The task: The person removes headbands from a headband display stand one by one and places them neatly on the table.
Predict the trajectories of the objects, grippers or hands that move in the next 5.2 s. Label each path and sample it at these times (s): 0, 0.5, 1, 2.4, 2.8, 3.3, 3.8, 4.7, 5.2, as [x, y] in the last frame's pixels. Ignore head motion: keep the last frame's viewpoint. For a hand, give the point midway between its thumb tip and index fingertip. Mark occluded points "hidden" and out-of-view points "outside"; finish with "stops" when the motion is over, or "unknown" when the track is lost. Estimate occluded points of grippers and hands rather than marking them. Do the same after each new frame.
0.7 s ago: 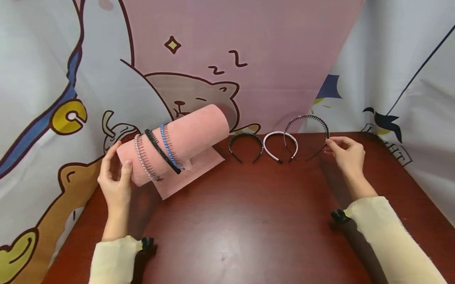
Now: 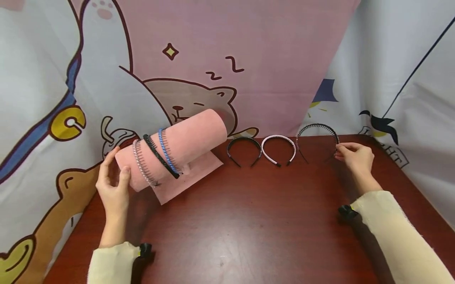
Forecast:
black toothed headband: [318, 140] [318, 144] [317, 147] [316, 148] stops
right hand: [342, 144] [343, 148] [342, 149] [339, 152] [338, 152] [338, 153] [335, 154] [322, 155] [311, 156]

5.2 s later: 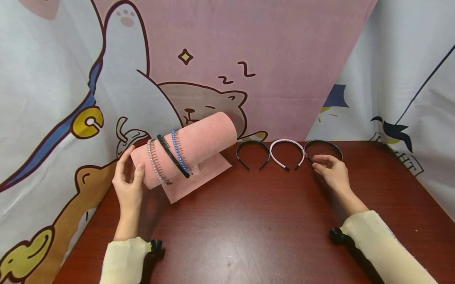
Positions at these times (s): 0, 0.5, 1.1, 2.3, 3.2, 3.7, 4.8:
right hand: [320, 161] [307, 162] [288, 163] [249, 164] [222, 170] [206, 177] [197, 182]

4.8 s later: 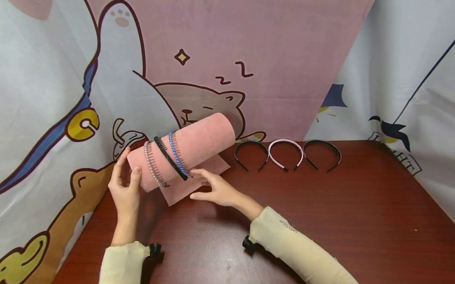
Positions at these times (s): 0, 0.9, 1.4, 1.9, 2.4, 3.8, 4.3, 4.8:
blue toothed headband: [176, 152] [181, 154] [185, 151] [187, 147] [193, 141] [210, 131] [217, 129] [224, 127]
right hand: [195, 184] [202, 177] [206, 172] [210, 167] [216, 160] [232, 147] [239, 142] [246, 140]

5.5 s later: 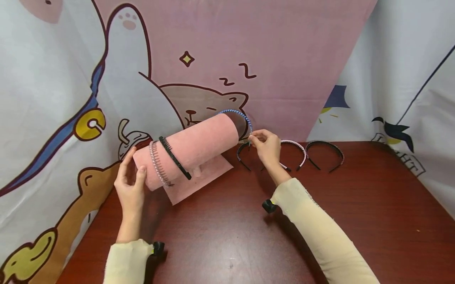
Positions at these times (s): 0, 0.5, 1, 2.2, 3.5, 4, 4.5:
blue toothed headband: [235, 126] [249, 125] [258, 127] [284, 137] [304, 146] [314, 148] [328, 152]
right hand: [256, 135] [270, 133] [281, 136] [309, 143] [332, 153] [343, 155] [358, 157]

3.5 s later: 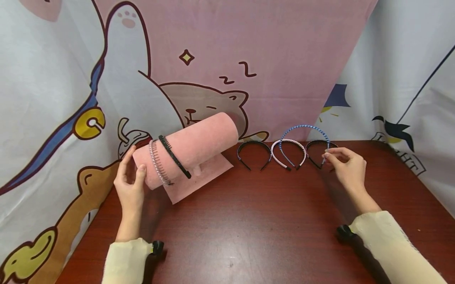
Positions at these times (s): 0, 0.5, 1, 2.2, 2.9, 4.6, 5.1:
blue toothed headband: [304, 145] [314, 147] [328, 151] [363, 153] [373, 155] hidden [367, 156]
right hand: [332, 152] [343, 154] [358, 156] [397, 160] [404, 164] unknown

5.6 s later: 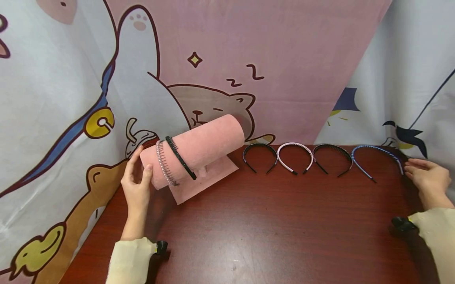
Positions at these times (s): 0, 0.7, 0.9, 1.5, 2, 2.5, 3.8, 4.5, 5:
right hand: [416, 165] [404, 158] [399, 156] [384, 154] [371, 152] [359, 155] [326, 159] [296, 156] [266, 157]

